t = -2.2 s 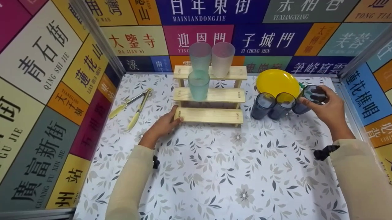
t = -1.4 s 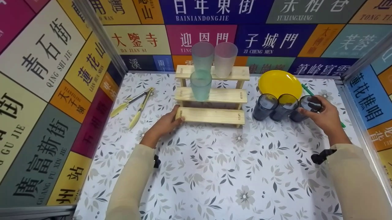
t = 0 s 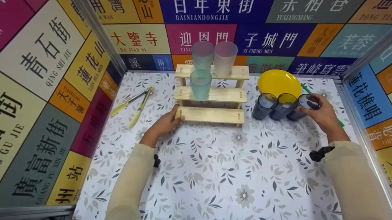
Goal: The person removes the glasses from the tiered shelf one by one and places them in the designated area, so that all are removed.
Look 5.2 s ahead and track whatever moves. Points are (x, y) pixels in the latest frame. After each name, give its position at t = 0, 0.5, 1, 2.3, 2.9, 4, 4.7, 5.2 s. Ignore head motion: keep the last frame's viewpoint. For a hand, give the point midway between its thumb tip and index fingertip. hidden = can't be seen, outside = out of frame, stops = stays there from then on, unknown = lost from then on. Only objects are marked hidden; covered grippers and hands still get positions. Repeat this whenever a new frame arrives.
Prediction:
right hand: (306, 97) (314, 90) (308, 80) (235, 83) (215, 82) (202, 76) stops

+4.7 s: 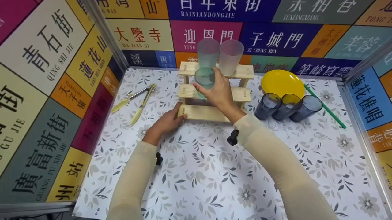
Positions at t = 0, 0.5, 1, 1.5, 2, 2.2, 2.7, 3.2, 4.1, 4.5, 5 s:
teal frosted cup: (204, 82) (207, 82) (214, 84) (221, 85) (229, 88) (234, 90) (246, 93) (254, 98) (264, 108) (268, 111) (270, 119)
right hand: (206, 73) (207, 73) (215, 74) (221, 75) (230, 79) (234, 80) (247, 84) (255, 88) (266, 100) (269, 104) (273, 112)

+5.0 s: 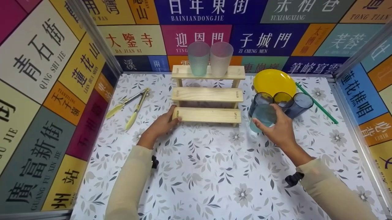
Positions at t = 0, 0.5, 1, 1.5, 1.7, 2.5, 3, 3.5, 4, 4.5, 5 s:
teal frosted cup: (263, 117) (262, 122) (261, 121) (261, 121) (261, 121) (257, 123) stops
right hand: (265, 110) (266, 114) (265, 114) (265, 115) (266, 115) (268, 112) (273, 100) (264, 86) (255, 74) (246, 67) (235, 58)

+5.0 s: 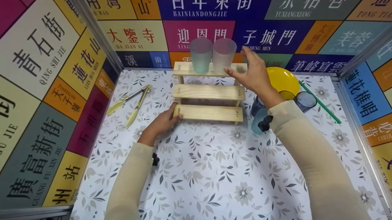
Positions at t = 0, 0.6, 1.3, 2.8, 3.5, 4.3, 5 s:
whitish frosted cup: (224, 56) (224, 56) (223, 55) (234, 59) (246, 67) (260, 72) (272, 84)
right hand: (238, 55) (231, 47) (226, 45) (235, 49) (247, 56) (262, 63) (274, 75)

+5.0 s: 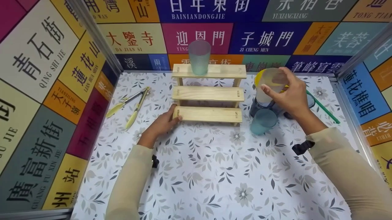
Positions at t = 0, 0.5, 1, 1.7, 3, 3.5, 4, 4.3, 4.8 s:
whitish frosted cup: (270, 85) (278, 92) (287, 97) (295, 104) (292, 116) (289, 121) stops
right hand: (272, 76) (279, 82) (287, 88) (294, 94) (293, 108) (289, 115) stops

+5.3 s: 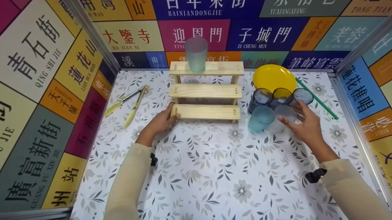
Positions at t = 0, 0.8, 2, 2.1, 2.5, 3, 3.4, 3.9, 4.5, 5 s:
right hand: (290, 106) (280, 81) (240, 61) (237, 60) (223, 56) (209, 51) (203, 47) (200, 44) (199, 43) (198, 42)

